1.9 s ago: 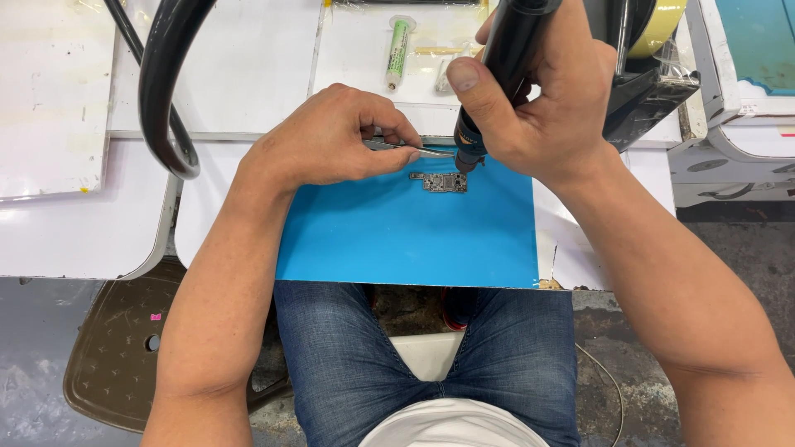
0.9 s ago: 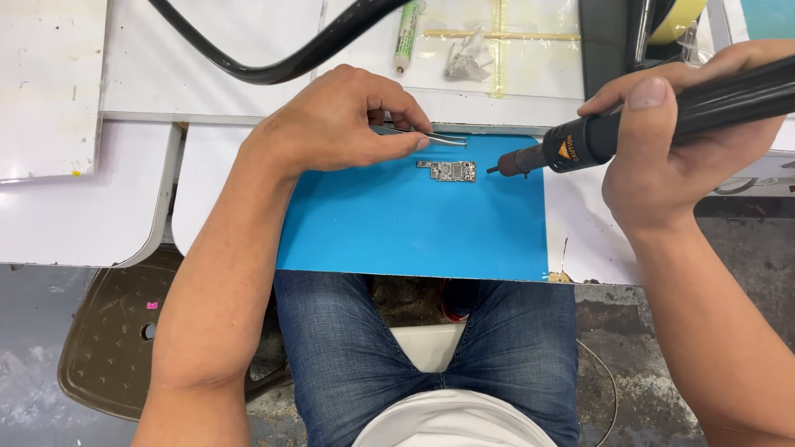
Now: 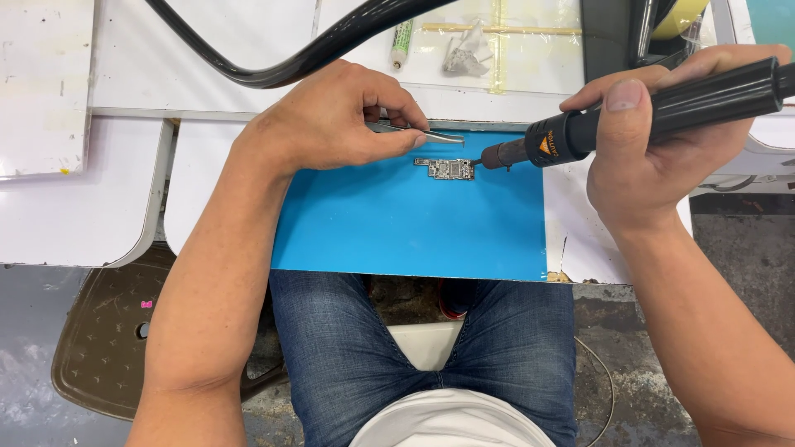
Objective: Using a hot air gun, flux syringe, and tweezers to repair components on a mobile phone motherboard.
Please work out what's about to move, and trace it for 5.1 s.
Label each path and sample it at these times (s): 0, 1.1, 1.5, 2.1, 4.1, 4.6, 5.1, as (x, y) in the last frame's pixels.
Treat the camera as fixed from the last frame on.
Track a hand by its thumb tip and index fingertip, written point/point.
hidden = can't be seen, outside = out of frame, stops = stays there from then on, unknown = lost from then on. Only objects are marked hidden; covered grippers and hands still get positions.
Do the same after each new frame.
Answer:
metal tweezers: (422, 135) (417, 133) (416, 133) (416, 132) (435, 147) (440, 152) (424, 149)
left hand: (419, 140)/(428, 136) (417, 140)/(425, 136) (417, 140)/(424, 137) (417, 141)/(425, 135) (428, 149)/(441, 138) (433, 155)/(443, 145) (431, 155)/(441, 141)
right hand: (624, 84)/(638, 95) (630, 87)/(658, 88) (626, 93)/(650, 97) (632, 90)/(664, 87) unknown

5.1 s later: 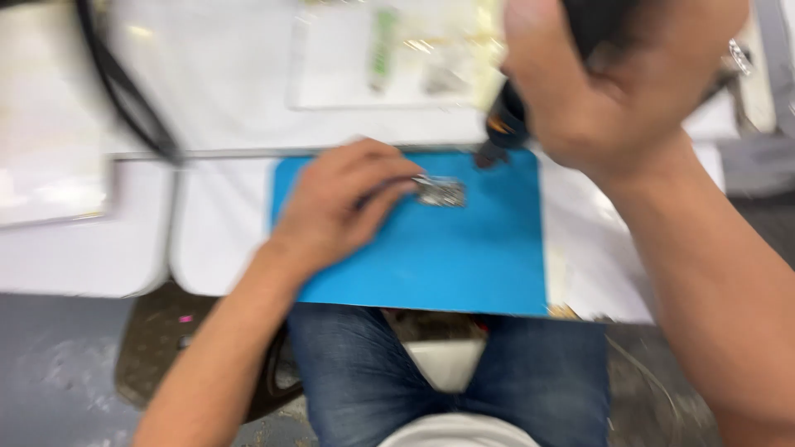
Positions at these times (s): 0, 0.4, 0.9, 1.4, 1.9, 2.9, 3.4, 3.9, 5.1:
black hot air gun: hidden (602, 45) (571, 102) (593, 116) (584, 119) (583, 113) (579, 106) (586, 104) (575, 81)
metal tweezers: (404, 181) (259, 24) outside outside outside outside outside outside hidden
left hand: (411, 187)/(422, 172) (67, 141)/(59, 107) outside outside outside outside outside outside outside

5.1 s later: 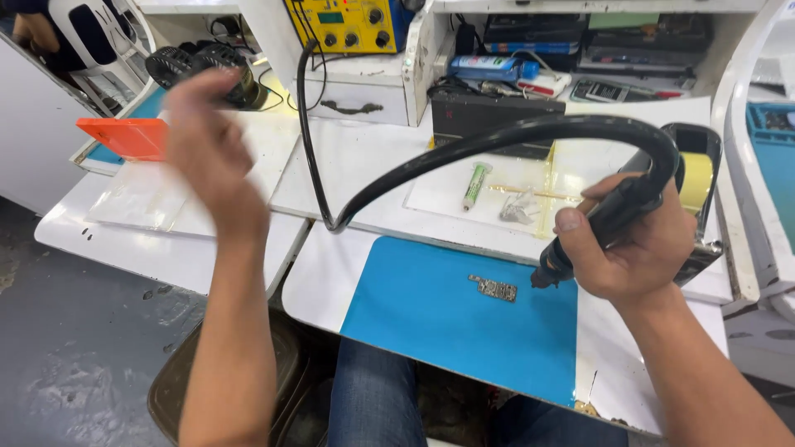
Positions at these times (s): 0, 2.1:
left hand: (228, 119)/(245, 88) (486, 273)/(495, 269)

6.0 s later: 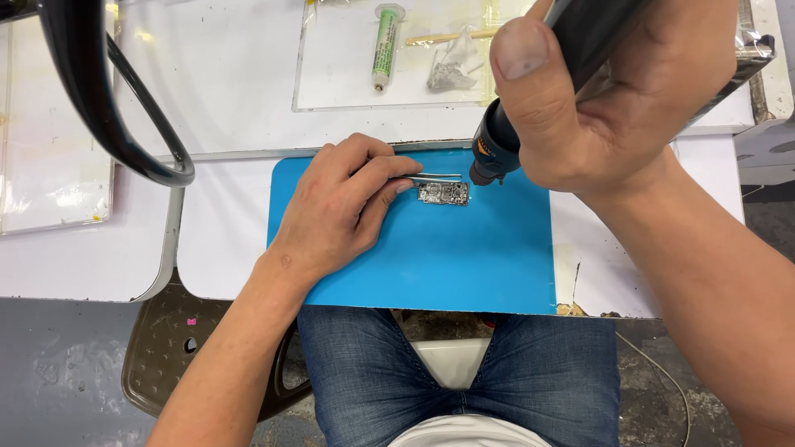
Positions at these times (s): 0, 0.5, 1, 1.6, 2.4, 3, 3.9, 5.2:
black hot air gun: hidden (578, 48) (567, 55) (543, 67) (546, 65) (539, 71) stops
metal tweezers: (414, 176) (419, 183) (422, 185) stops
left hand: (405, 177)/(416, 164) (407, 183)/(421, 169) (412, 186)/(425, 173) (412, 186)/(425, 174) (414, 186)/(425, 178) stops

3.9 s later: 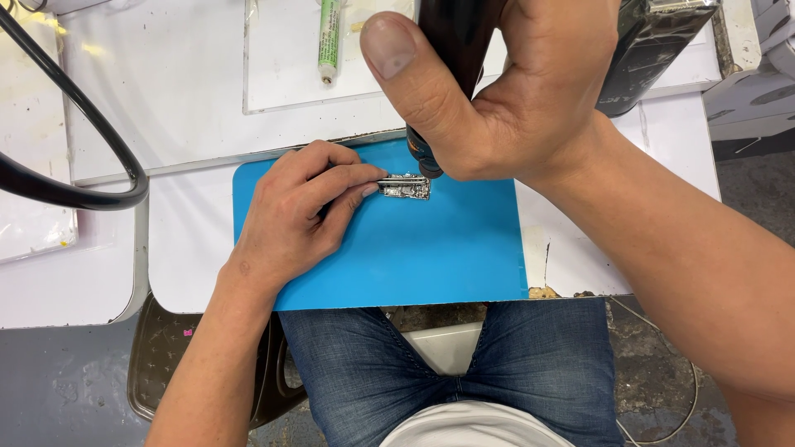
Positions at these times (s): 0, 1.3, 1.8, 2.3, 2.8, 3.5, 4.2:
right hand: (382, 37)/(426, 49) (380, 34)/(435, 57) (378, 35)/(439, 65) (378, 37)/(436, 65) (377, 34)/(439, 67) (380, 35)/(439, 72) (391, 33)/(431, 62)

